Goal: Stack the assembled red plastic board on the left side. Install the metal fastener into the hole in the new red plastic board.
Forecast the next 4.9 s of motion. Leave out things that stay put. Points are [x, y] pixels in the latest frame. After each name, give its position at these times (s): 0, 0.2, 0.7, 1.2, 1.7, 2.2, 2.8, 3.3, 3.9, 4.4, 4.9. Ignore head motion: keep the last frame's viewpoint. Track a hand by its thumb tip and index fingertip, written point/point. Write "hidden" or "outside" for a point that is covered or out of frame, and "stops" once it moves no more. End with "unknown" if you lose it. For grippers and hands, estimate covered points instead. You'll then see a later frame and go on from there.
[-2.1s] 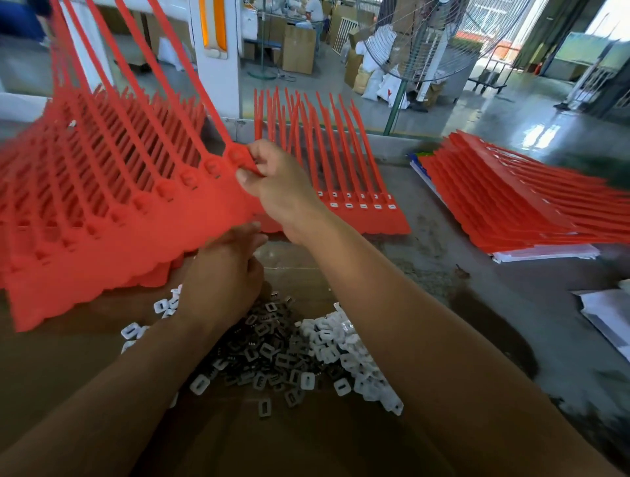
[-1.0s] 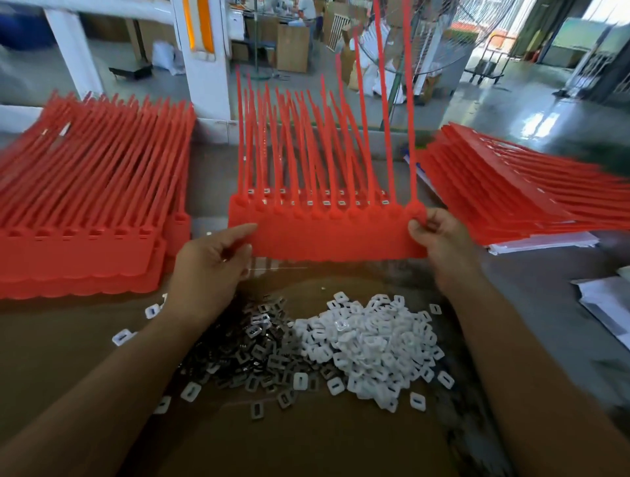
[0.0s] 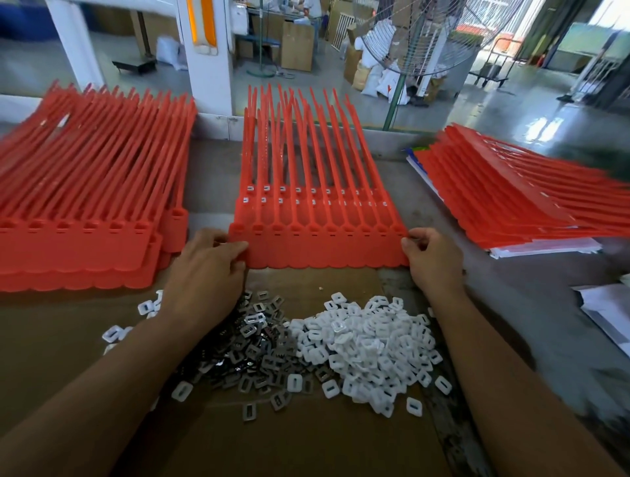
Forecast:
metal fastener: hidden hidden hidden hidden hidden hidden [257, 231] [242, 231] stops
left hand: [237, 258]/[243, 238] [237, 258]/[247, 245] [237, 255]/[251, 247] [237, 255]/[254, 243] [239, 259]/[257, 252] [242, 258]/[259, 250] [244, 255]/[252, 254] [242, 265]/[254, 257] stops
right hand: [407, 234]/[412, 226] [409, 235]/[413, 227] [415, 238]/[417, 226] [329, 243]/[321, 238] [255, 291]/[252, 279] [261, 280]/[258, 268] [261, 229]/[251, 227] [247, 227]/[234, 228] [248, 225]/[232, 228] [245, 226]/[234, 226] [248, 228]/[249, 220]

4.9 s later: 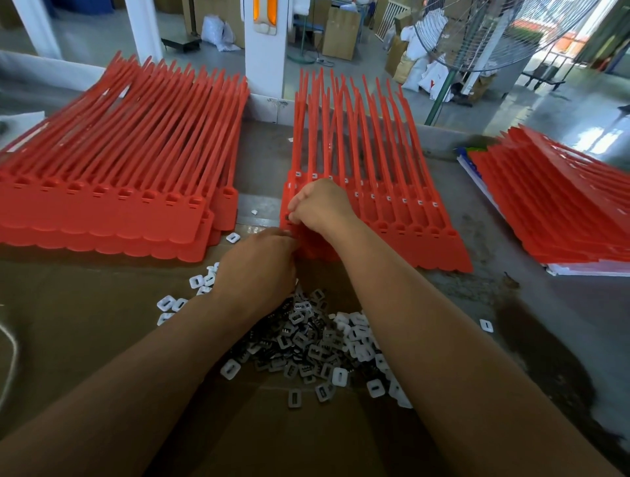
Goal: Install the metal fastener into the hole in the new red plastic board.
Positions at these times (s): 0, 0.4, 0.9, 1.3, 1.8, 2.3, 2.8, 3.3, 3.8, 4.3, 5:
metal fastener: hidden hidden hidden [317, 290] [318, 256] [320, 213] [306, 217] stops
right hand: [293, 213]/[293, 205] [295, 218]/[289, 214] [309, 294]/[300, 283] [312, 289]/[315, 287] [312, 252]/[312, 259] [322, 214]/[315, 212] [310, 213]/[299, 213] [313, 211]/[307, 213] [315, 213]/[310, 217] [310, 249]/[307, 247] [317, 291]/[310, 288]

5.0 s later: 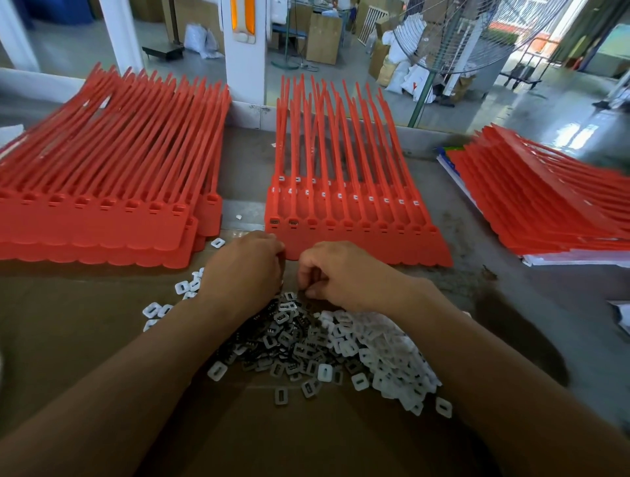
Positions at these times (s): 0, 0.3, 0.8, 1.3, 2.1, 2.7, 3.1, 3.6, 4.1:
metal fastener: [304, 291] [309, 262] [310, 216] [308, 221] stops
right hand: [302, 289]/[295, 286] [307, 265]/[300, 262] [315, 213]/[305, 213] [312, 218]/[301, 219] [313, 221]/[312, 219] [315, 225]/[307, 222] [303, 297]/[296, 292] [303, 301]/[296, 298] [303, 297]/[305, 296]

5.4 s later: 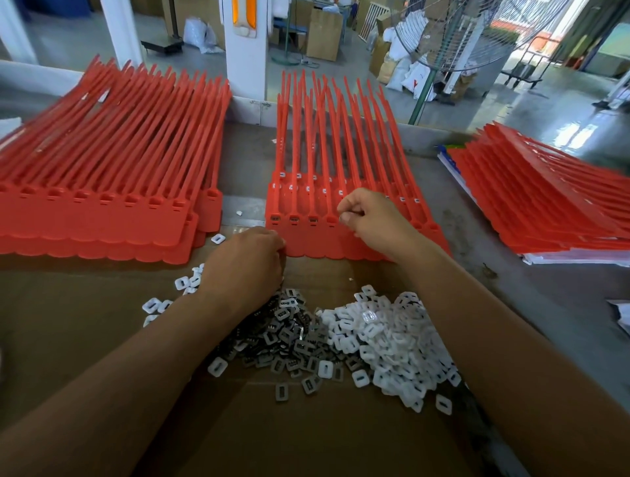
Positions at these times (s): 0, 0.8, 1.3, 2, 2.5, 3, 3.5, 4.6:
metal fastener: hidden hidden hidden hidden hidden hidden [290, 283] [350, 219]
right hand: [341, 213]/[334, 215] [333, 219]/[324, 217] [334, 217]/[326, 211] [338, 216]/[328, 211] [327, 233]/[316, 226] [289, 290]/[276, 282] [291, 275]/[285, 281] [354, 215]/[344, 215]

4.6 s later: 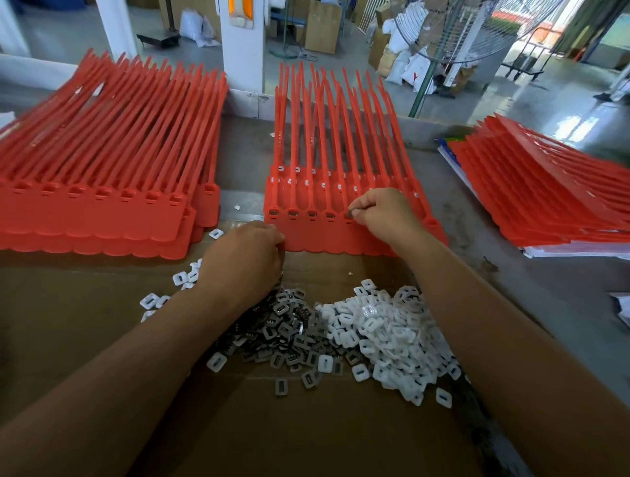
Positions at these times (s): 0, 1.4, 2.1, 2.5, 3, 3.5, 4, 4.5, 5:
metal fastener: hidden hidden hidden hidden [300, 294] [317, 269] [332, 267] [337, 261] [363, 240]
right hand: [354, 210]/[343, 210] [355, 215]/[350, 218] [346, 216]/[343, 209] [300, 289]/[288, 283] [297, 294]/[289, 286] [315, 272]/[308, 270] [329, 270]/[326, 268] [332, 266]/[333, 263] [361, 238]/[356, 236]

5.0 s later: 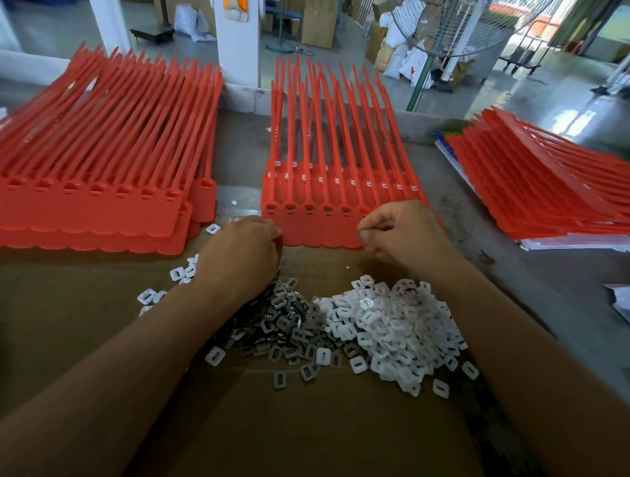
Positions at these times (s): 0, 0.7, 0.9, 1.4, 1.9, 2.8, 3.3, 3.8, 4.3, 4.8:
metal fastener: [360, 233] [363, 206] stops
metal fastener: hidden hidden hidden hidden hidden hidden [289, 286] [302, 273] [384, 210] [379, 210]
right hand: [358, 232]/[353, 230] [367, 203]/[359, 204] [365, 205]/[357, 205] [361, 210]/[356, 205] [360, 208]/[355, 205] [291, 279]/[278, 272] [285, 284]/[278, 279] [299, 273]/[301, 269] [387, 209]/[374, 207] [379, 205]/[372, 207]

